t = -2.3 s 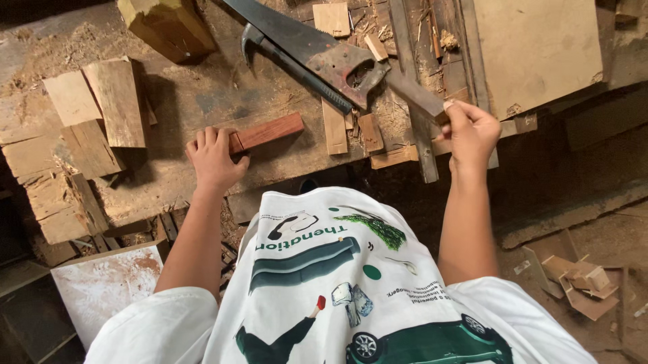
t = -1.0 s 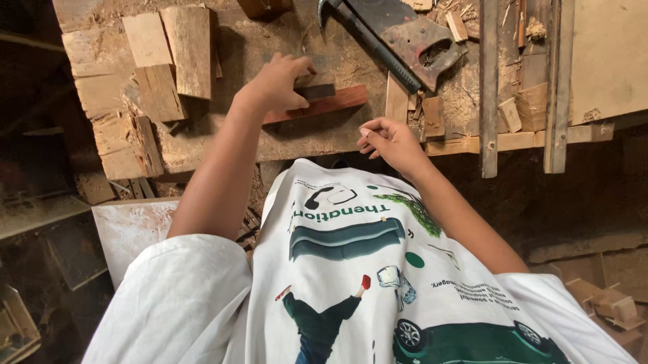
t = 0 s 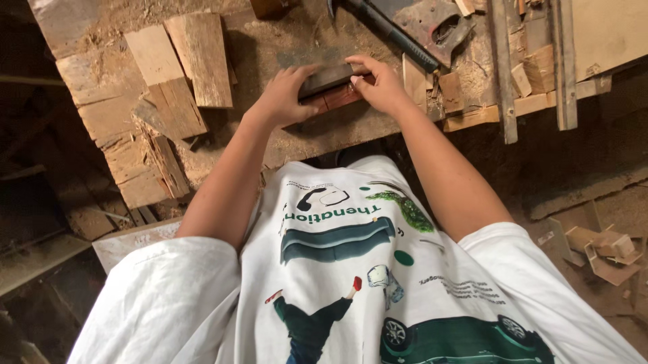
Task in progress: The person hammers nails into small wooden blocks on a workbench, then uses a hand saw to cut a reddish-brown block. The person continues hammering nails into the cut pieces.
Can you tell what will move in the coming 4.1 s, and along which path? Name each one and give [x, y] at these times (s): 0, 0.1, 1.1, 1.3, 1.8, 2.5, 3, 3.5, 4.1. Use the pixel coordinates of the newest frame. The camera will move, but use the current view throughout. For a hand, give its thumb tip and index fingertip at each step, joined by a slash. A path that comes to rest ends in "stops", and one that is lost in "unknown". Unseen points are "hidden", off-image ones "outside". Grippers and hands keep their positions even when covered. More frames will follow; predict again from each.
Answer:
long reddish-brown wooden block: [326, 103] [325, 101] [341, 106] [335, 109] [318, 96] [321, 95] [318, 96] [314, 94] [307, 100]
short gray-brown wooden block: [327, 78] [325, 81] [323, 94] [316, 101] [300, 94] [302, 93] [300, 95] [298, 90] [294, 87]
claw hammer with black handle: [383, 25] [383, 25] [375, 21] [371, 21] [382, 13] [362, 111] [346, 127] [351, 110] [359, 95]
left hand: [313, 113]/[314, 67] [308, 121]/[303, 71] [309, 136]/[300, 96] [307, 144]/[292, 107] [304, 136]/[280, 110] [307, 136]/[280, 115] [306, 135]/[279, 112] [306, 133]/[279, 111] [289, 102]/[276, 106]
right hand: [354, 81]/[347, 61] [356, 83]/[349, 62] [405, 65]/[419, 37] [402, 64]/[416, 38] [382, 49]/[397, 74] [360, 152]/[369, 169] [354, 158]/[368, 173] [357, 147]/[367, 164] [369, 137]/[370, 161]

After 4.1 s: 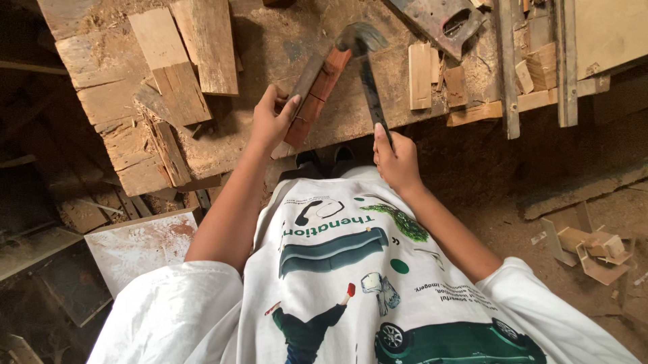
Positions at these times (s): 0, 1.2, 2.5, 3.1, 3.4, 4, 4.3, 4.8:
long reddish-brown wooden block: [318, 95] [318, 95] [346, 81] [361, 63] stops
short gray-brown wooden block: [304, 83] [302, 85] [330, 80] [344, 69] stops
claw hammer with black handle: [370, 89] [362, 91] [394, 101] [398, 122] [404, 119] [406, 114] [392, 127] [404, 122]
left hand: [299, 97]/[285, 101] [299, 101]/[286, 102] [332, 98]/[324, 104] [352, 85]/[339, 88] stops
right hand: [380, 130]/[380, 154] [373, 131]/[380, 149] [396, 142]/[397, 167] [407, 160]/[404, 184] [409, 158]/[406, 182] [408, 159]/[405, 181] [396, 162]/[400, 181] [403, 160]/[401, 175]

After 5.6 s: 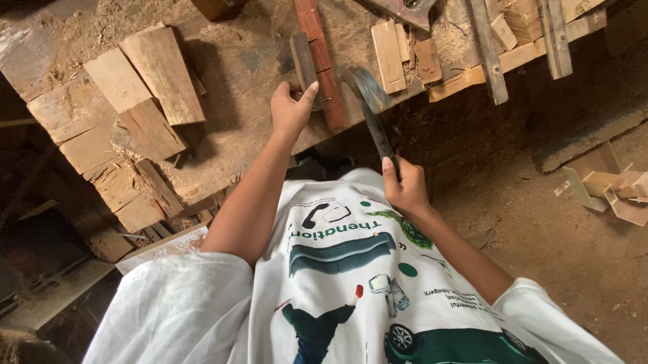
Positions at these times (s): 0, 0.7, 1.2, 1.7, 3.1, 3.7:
claw hammer with black handle: [376, 121] [370, 47] [380, 15] [369, 27] [366, 131] [386, 126]
right hand: [380, 160]/[382, 171] [376, 107]/[373, 128] [381, 90]/[378, 116] [375, 101]/[373, 124] [379, 166]/[382, 179] [392, 169]/[394, 179]

